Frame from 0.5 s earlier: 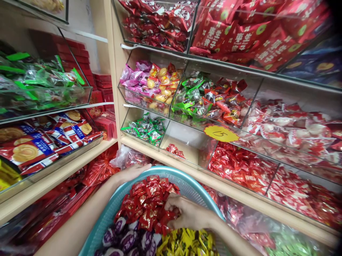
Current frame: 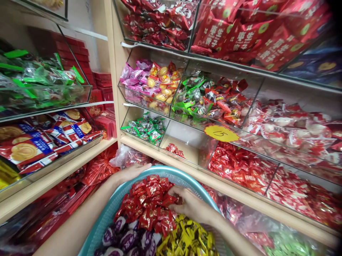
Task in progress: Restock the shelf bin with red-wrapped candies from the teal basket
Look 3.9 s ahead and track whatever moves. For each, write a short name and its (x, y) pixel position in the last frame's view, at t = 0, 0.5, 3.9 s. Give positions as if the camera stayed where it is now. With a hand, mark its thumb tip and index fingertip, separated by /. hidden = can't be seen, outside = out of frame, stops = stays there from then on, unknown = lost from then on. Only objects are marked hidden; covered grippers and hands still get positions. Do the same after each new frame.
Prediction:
teal plastic basket: (155, 216) (155, 216) (158, 209)
right hand: (170, 209)/(168, 200) (170, 208)/(167, 201) (177, 158)/(179, 159)

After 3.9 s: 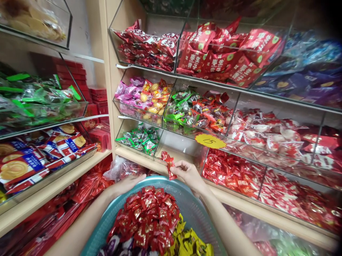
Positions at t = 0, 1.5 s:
red-wrapped candy: (171, 169) (169, 199)
right hand: (171, 168)/(173, 168) (163, 209)/(168, 209)

